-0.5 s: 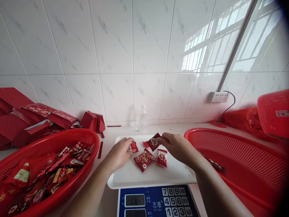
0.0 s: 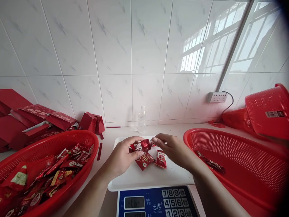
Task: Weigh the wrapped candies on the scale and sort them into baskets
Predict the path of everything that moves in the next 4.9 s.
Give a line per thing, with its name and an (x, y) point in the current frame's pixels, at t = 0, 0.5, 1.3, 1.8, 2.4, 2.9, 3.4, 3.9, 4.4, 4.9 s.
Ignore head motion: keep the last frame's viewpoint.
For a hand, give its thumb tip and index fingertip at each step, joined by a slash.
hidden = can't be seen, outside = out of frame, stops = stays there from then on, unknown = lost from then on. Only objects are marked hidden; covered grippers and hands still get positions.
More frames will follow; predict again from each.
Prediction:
dark red candy with white label: (153, 144) hidden hidden hidden hidden hidden hidden (156, 146) (157, 146) (152, 154)
red candy with white printed label: (140, 146) (146, 146) (135, 136) (135, 149) hidden hidden hidden hidden hidden hidden
large red packet with gold characters: (144, 160) (144, 160) (144, 160) (152, 169) (150, 147) (148, 142) (146, 143) (143, 144) (144, 162) (142, 162)
left hand: (144, 151)/(147, 141) (143, 140)/(144, 141) (134, 138)/(135, 140) (137, 149)/(137, 147) (144, 146)/(142, 149) (147, 148)/(152, 150) (142, 138)/(145, 152) (142, 141)/(141, 144) (149, 171)/(146, 163) (145, 168)/(145, 151)
right hand: (152, 138)/(155, 147) (152, 138)/(162, 151) (152, 155)/(149, 153) (153, 156)/(142, 154) (145, 149)/(141, 139) (154, 134)/(151, 141) (153, 137)/(152, 147) (158, 142)/(163, 150) (159, 150)/(152, 143) (155, 150)/(148, 144)

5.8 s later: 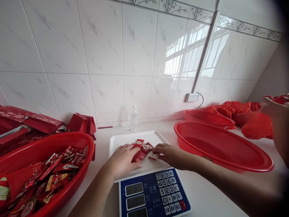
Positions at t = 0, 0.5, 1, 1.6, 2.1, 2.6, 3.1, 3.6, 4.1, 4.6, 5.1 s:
red candy with white printed label: hidden hidden hidden (126, 146) (126, 146) (126, 146) (126, 146) (126, 146) (137, 147) hidden hidden
large red packet with gold characters: (139, 156) (139, 156) (139, 156) (139, 156) (139, 156) (139, 156) (139, 156) (139, 156) (137, 158) (137, 153) (147, 153)
left hand: (143, 165)/(143, 150) (141, 165)/(141, 151) (140, 165)/(140, 151) (131, 166)/(145, 156) (139, 168)/(141, 151) (141, 166)/(140, 152) (143, 169)/(142, 153) (144, 169)/(141, 152) (138, 165)/(139, 153) (136, 158)/(136, 152) (150, 159)/(148, 149)
right hand: (156, 157)/(151, 155) (192, 132)/(193, 137) (174, 142)/(172, 136) (148, 150)/(144, 151) (179, 137)/(175, 137) (147, 148)/(137, 145) (143, 150)/(138, 146) (178, 136)/(174, 134) (137, 149)/(132, 148) (177, 133)/(171, 133) (146, 147)/(151, 158)

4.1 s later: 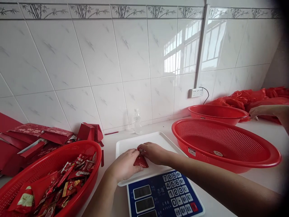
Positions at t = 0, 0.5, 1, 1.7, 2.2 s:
large red packet with gold characters: (140, 161) (140, 155) (147, 155) (148, 150) (151, 147)
left hand: (143, 168)/(144, 156) (141, 161)/(140, 155) (153, 161)/(149, 152) (141, 139)/(134, 153) (145, 142)/(144, 160)
right hand: (141, 152)/(137, 151) (180, 133)/(174, 133) (147, 150)/(154, 159) (152, 140)/(157, 155) (155, 136)/(160, 150)

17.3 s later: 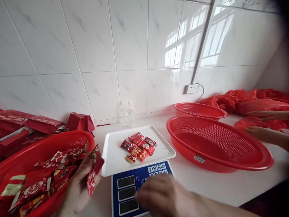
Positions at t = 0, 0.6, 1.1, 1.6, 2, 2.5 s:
bunch of red snack packets: (95, 170) (96, 175) (98, 176) stops
slim dark red candy bar: (151, 142) (148, 141) (168, 126) (200, 147) (200, 147) hidden
left hand: (95, 164)/(93, 155) (96, 168)/(94, 161) (100, 169)/(97, 159) (97, 168)/(94, 160) (99, 168)/(95, 159) (97, 170)/(94, 160)
right hand: (144, 210)/(132, 203) (148, 142)/(145, 136) (172, 128)/(164, 125) (148, 148)/(144, 143) (149, 153)/(140, 144) (175, 130)/(170, 129)

